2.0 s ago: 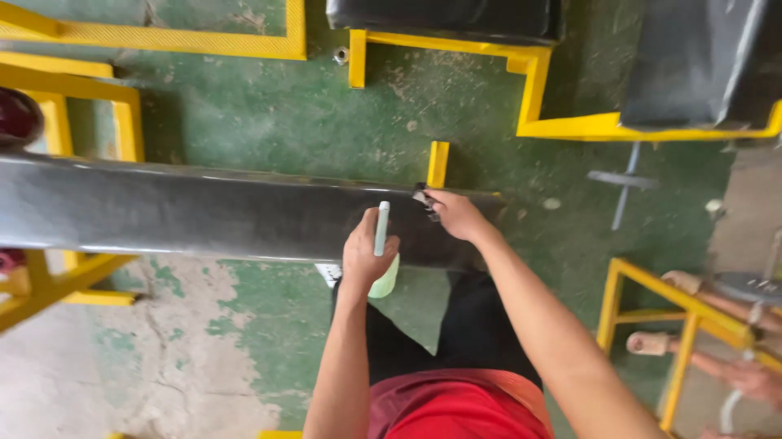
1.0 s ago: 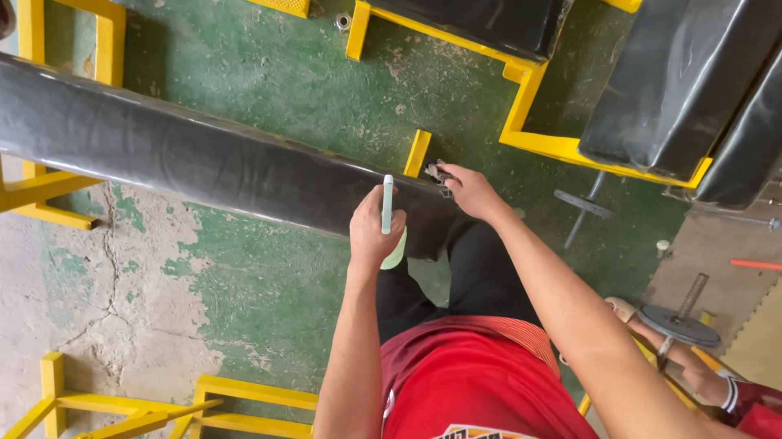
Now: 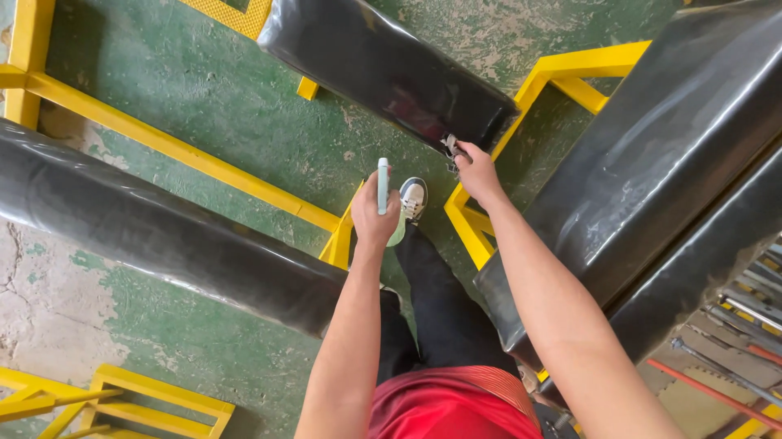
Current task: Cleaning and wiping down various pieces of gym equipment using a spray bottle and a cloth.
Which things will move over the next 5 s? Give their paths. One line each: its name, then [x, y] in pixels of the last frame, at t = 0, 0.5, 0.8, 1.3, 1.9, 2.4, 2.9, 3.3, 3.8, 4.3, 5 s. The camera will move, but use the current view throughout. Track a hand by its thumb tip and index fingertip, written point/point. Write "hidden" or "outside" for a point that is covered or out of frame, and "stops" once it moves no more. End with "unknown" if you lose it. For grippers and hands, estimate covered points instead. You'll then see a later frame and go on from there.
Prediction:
pale green spray bottle: [386, 201] [426, 196] [423, 190] [347, 133] [258, 82] [275, 79] [243, 82] [231, 80] [253, 84] [284, 84] [332, 85]
grey cleaning cloth: [453, 151] [489, 131] [484, 125] [447, 66] outside [437, 47] outside [300, 50] [319, 65] [352, 68] outside
left hand: [389, 190]/[386, 170] [432, 186]/[432, 171] [430, 181]/[428, 157] [352, 126]/[344, 96] [265, 75]/[253, 45] [280, 78]/[270, 41] [250, 76]/[238, 45] [239, 77]/[226, 43] [261, 83]/[251, 47] [291, 86]/[270, 35] [338, 89]/[318, 34]
right hand: [457, 157]/[457, 143] [490, 139]/[497, 122] [486, 132]/[498, 113] [451, 81]/[460, 57] outside [434, 58]/[446, 43] [250, 10]/outside [305, 76]/[287, 65] [319, 89]/[297, 73] [360, 94]/[336, 70] outside

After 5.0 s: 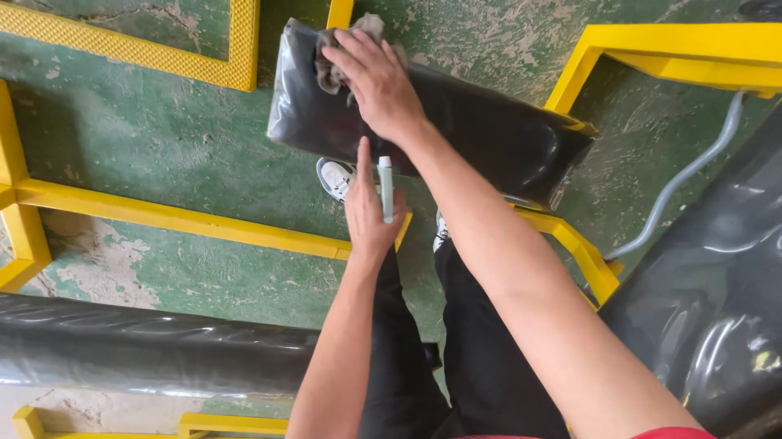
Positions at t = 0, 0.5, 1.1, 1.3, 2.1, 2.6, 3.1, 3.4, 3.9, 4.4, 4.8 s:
pale green spray bottle: [387, 196] [442, 204] [425, 212] [418, 226] outside outside outside outside outside outside outside
grey cleaning cloth: [352, 56] [579, 120] [471, 179] [454, 164] outside outside outside outside outside [739, 336] outside
left hand: [393, 194]/[359, 141] [444, 205]/[436, 146] [428, 212]/[421, 157] [424, 225]/[419, 176] outside outside outside outside outside outside outside
right hand: [354, 74]/[335, 43] [568, 129]/[575, 131] [466, 207]/[472, 190] [469, 177]/[466, 154] outside outside outside outside outside [673, 370]/[690, 342] outside

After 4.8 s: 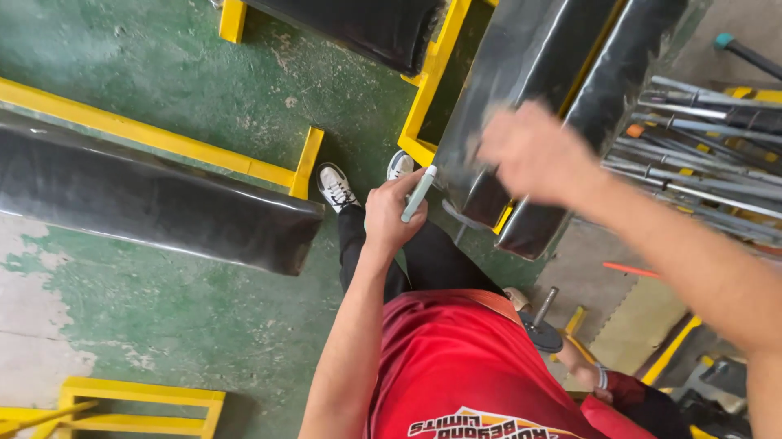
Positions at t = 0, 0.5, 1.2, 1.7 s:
pale green spray bottle: [414, 199] [407, 202] [391, 212] [397, 202]
grey cleaning cloth: [489, 137] hidden hidden [437, 186]
left hand: [418, 199]/[426, 169] [412, 205]/[416, 176] [396, 213]/[404, 186] [400, 205]/[410, 175]
right hand: [507, 162]/[488, 155] [461, 117]/[467, 98] [526, 51]/[529, 49] [453, 195]/[446, 196]

